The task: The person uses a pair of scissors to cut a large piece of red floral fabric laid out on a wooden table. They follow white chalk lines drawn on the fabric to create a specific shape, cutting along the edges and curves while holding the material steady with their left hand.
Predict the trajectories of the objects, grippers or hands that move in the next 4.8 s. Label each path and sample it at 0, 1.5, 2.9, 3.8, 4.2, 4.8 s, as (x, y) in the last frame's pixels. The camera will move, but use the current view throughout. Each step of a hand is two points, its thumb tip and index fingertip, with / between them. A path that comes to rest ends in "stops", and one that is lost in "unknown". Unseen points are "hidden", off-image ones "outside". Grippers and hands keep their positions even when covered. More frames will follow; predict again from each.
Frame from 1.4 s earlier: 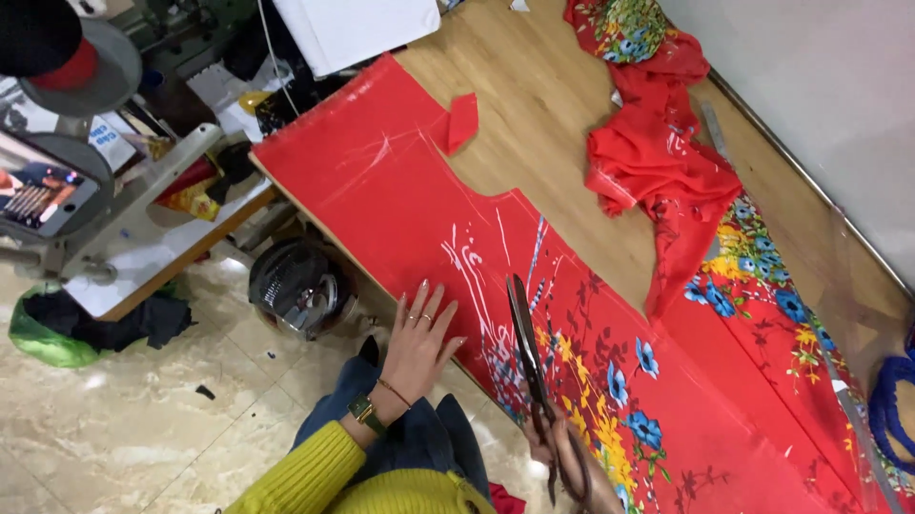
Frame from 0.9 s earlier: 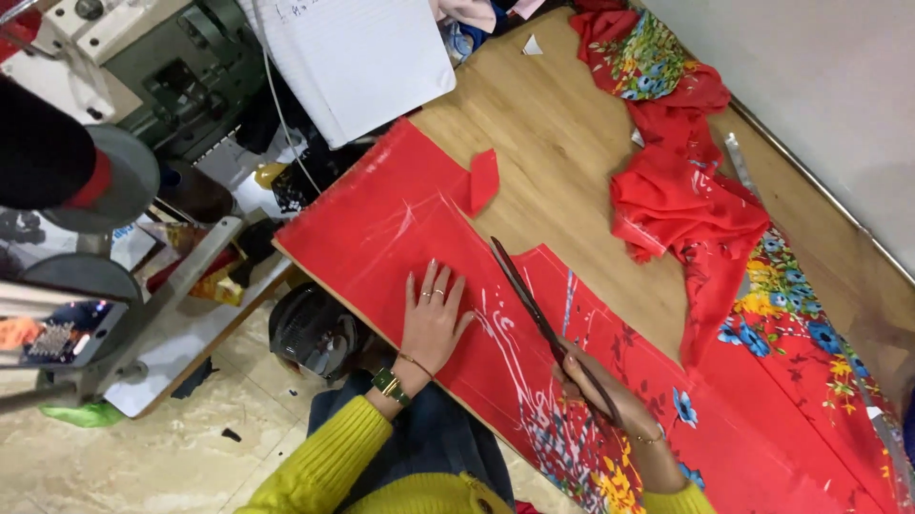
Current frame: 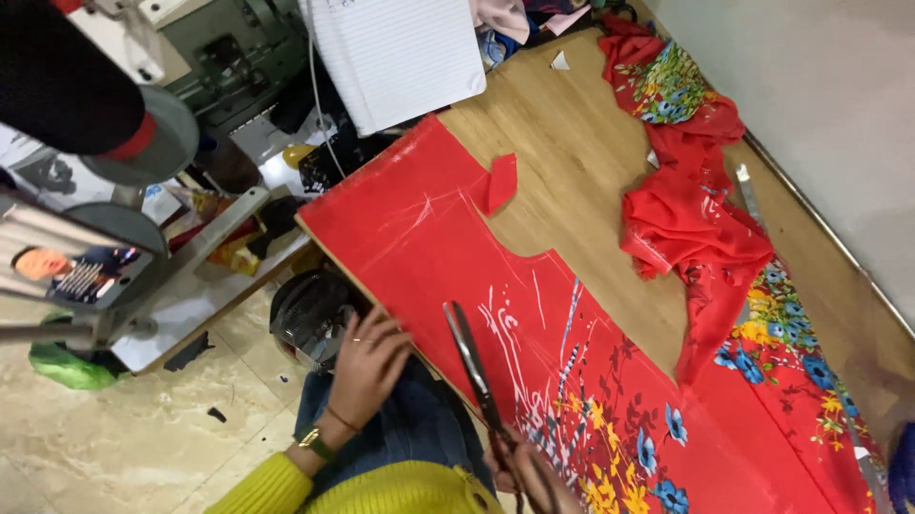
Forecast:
large dark tailor's scissors: (488, 407) (330, 462) (294, 411) (248, 350) (243, 344) (267, 336)
left hand: (410, 351)/(412, 338) (403, 273)/(414, 226) (306, 270)/(321, 266) (305, 271)/(335, 265) (310, 252)/(338, 254) (313, 258)/(341, 262)
right hand: (522, 448)/(476, 429) (340, 503)/(326, 463) (302, 429)/(299, 389) (249, 362)/(208, 365) (236, 353)/(195, 382) (249, 350)/(263, 328)

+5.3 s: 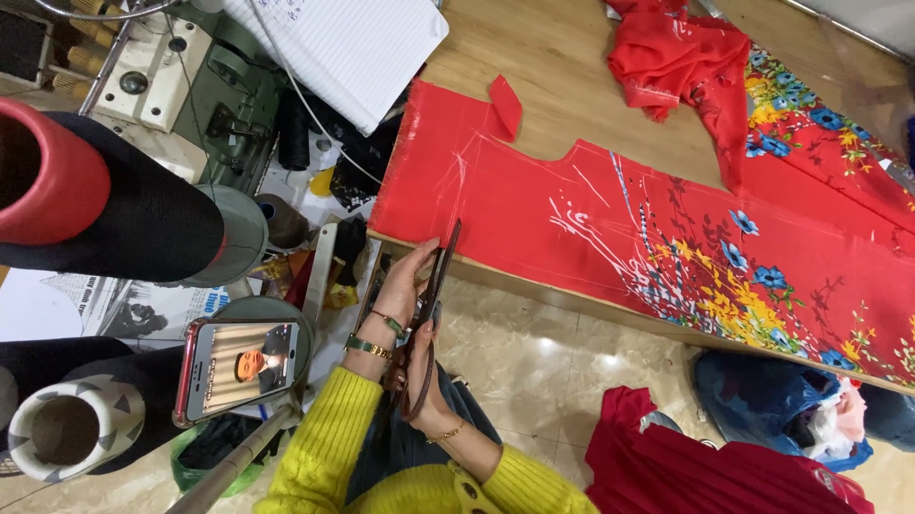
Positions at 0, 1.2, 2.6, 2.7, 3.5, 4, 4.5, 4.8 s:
large dark tailor's scissors: (429, 314) (434, 295) (446, 285) (447, 285) (460, 275) (468, 272) (472, 261) (475, 258)
right hand: (427, 328)/(396, 320) (436, 293)/(413, 335) (450, 281)/(420, 299) (449, 282)/(422, 300) (468, 272)/(435, 288) (478, 268)/(449, 290) (488, 257)/(453, 280) (492, 252)/(456, 275)

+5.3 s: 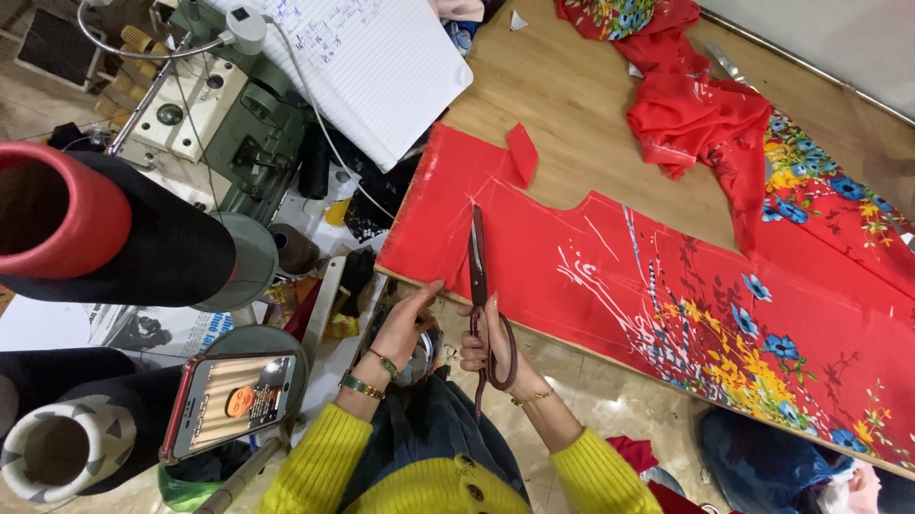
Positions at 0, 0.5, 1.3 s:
large dark tailor's scissors: (479, 298) (482, 293) (493, 285)
right hand: (496, 295)/(461, 316) (498, 288)/(464, 310) (509, 277)/(478, 302)

